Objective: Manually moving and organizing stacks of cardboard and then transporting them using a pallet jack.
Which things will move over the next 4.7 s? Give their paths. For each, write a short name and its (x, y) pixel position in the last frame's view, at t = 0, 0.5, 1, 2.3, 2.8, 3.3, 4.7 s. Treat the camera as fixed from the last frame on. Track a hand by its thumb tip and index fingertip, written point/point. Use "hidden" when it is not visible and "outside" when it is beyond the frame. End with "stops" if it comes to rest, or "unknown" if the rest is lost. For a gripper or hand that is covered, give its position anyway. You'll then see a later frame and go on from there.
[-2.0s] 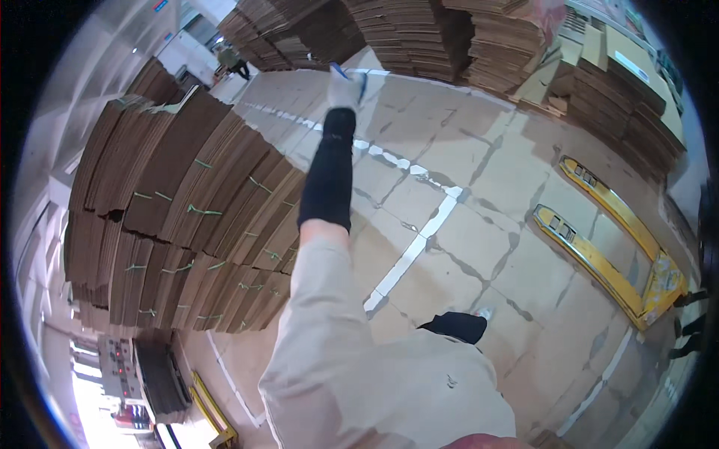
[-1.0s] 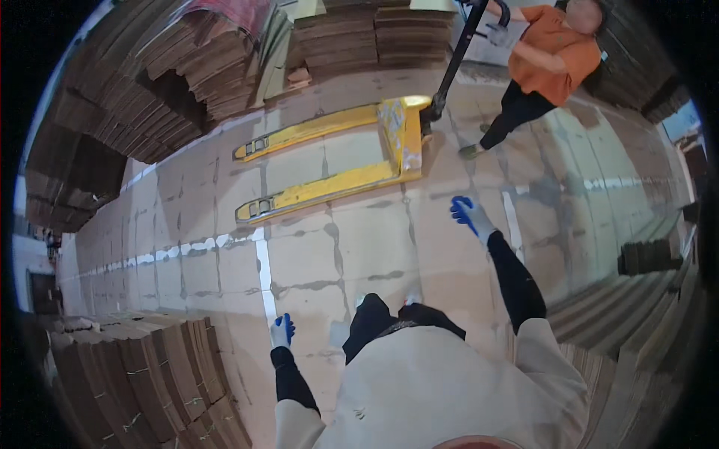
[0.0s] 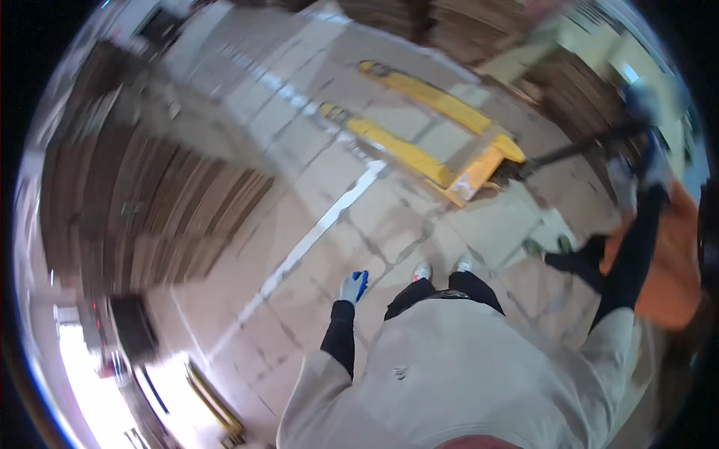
yellow pallet jack: (477, 157) (479, 161) (476, 167) (506, 169) (473, 164) (495, 152) (563, 198)
left hand: (368, 270)/(369, 275) (412, 353)/(407, 359) (442, 366)/(439, 372) (546, 266)/(534, 256) (639, 203)/(632, 176) (618, 134)/(611, 128) (632, 269)/(628, 268)
right hand: (657, 145)/(656, 132) (637, 136)/(633, 131) (625, 135)/(618, 132) (644, 151)/(638, 146) (633, 131)/(629, 123) (608, 64)/(605, 51) (655, 223)/(655, 213)

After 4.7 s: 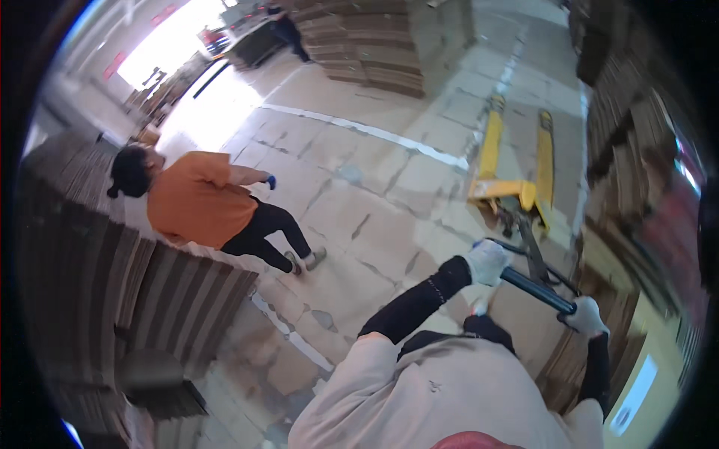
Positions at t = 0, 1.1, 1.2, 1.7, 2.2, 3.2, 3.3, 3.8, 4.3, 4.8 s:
yellow pallet jack: (511, 196) (505, 254) (504, 263) (495, 296) (429, 280) (427, 269) (430, 272) (437, 282) (442, 289) (435, 287)
left hand: (494, 277)/(492, 268) (563, 227)/(543, 215) (564, 220)/(544, 212) (548, 280)/(529, 274) (412, 285)/(408, 276) (303, 343)/(302, 349) (305, 345)/(304, 351) (304, 352)/(304, 359) stops
right hand: (563, 315)/(572, 312) (624, 290)/(635, 277) (625, 283)/(637, 270) (616, 334)/(632, 316) (574, 342)/(594, 293) (593, 294)/(603, 276) (590, 296)/(602, 279) (561, 300)/(576, 291) (551, 298)/(568, 294) (554, 297)/(570, 291)

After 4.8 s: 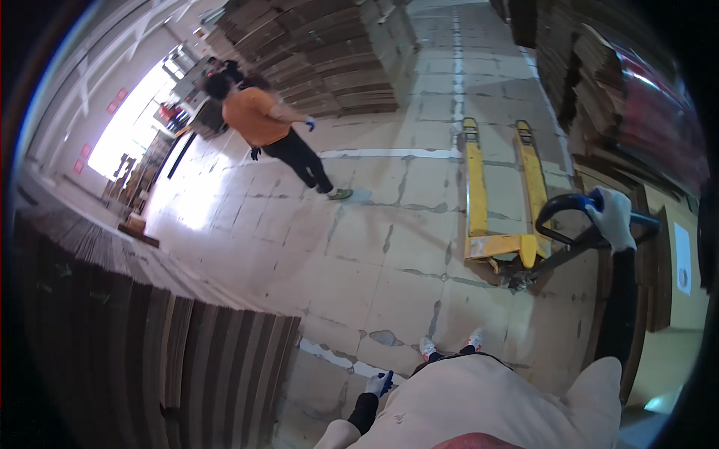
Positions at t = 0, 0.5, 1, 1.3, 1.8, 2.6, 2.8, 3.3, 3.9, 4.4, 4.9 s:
yellow pallet jack: (508, 239) (500, 241) (497, 243) (497, 243) (499, 245) (491, 244) (491, 245) (494, 244) stops

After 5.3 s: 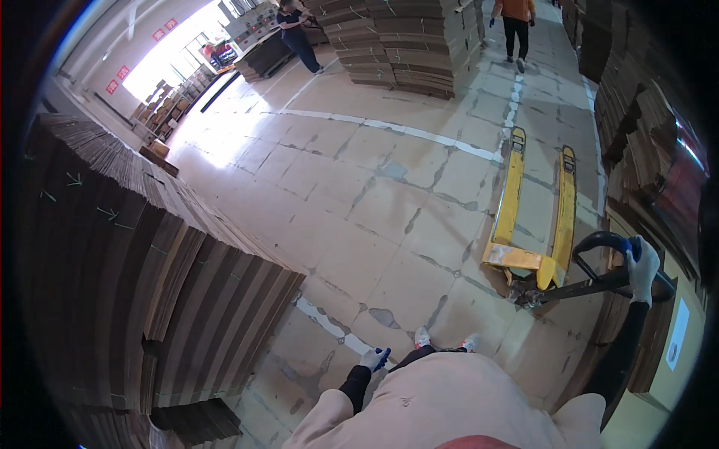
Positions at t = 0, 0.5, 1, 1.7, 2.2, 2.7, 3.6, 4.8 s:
yellow pallet jack: (526, 253) (515, 241) (508, 236) (507, 260) (551, 267) (615, 268) (606, 169) (582, 72)
left hand: (389, 349)/(387, 358) (357, 347)/(357, 354) (349, 299)/(350, 305) (403, 307)/(400, 309) (588, 256)/(588, 224) (598, 235)/(603, 219) (597, 130)/(597, 121) (560, 48)/(559, 44)
right hand: (632, 250)/(638, 241) (637, 234)/(643, 229) (634, 232)/(642, 233) (628, 226)/(634, 216) (654, 286)/(667, 260) (665, 271)/(670, 267) (656, 171)/(659, 165) (609, 69)/(610, 66)

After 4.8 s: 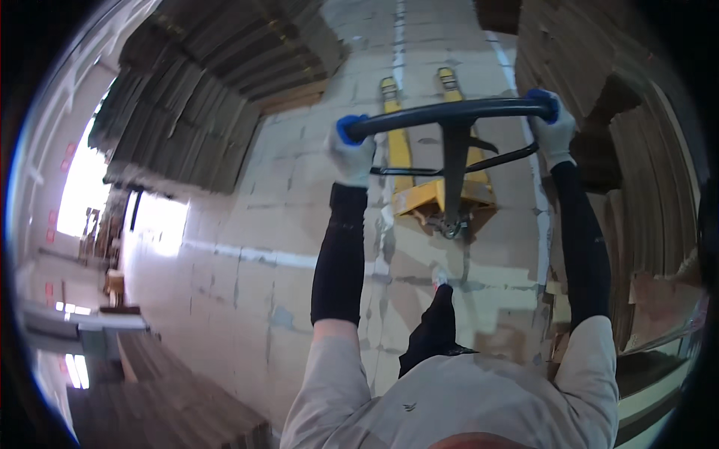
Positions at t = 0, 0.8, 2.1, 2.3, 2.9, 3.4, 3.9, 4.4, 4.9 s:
yellow pallet jack: (443, 185) (418, 21) outside outside outside outside outside stops
left hand: (366, 128)/(358, 121) (338, 17)/(334, 14) outside outside outside outside outside stops
right hand: (535, 108)/(538, 94) outside outside outside outside outside stops

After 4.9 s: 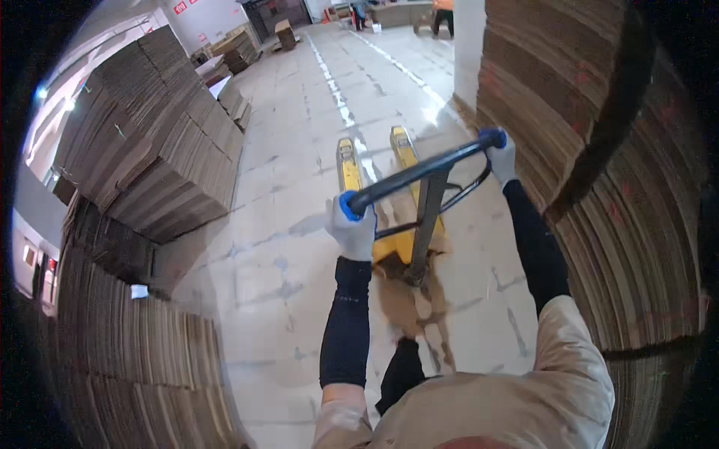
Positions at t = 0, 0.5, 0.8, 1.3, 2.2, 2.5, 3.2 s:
yellow pallet jack: (402, 230) (351, 125) (337, 96) (308, 80) (304, 46) (305, 39) (319, 30)
left hand: (363, 201)/(353, 197) (325, 105)/(319, 102) (318, 84)/(313, 82) (306, 61)/(304, 60) (286, 47)/(285, 46) (288, 38)/(287, 37) (306, 26)/(305, 25)
right hand: (486, 137)/(485, 130) (419, 77)/(419, 71) (395, 60)/(397, 57) (368, 43)/(369, 41) (327, 30)/(330, 28) (327, 25)/(330, 24) (334, 18)/(336, 17)

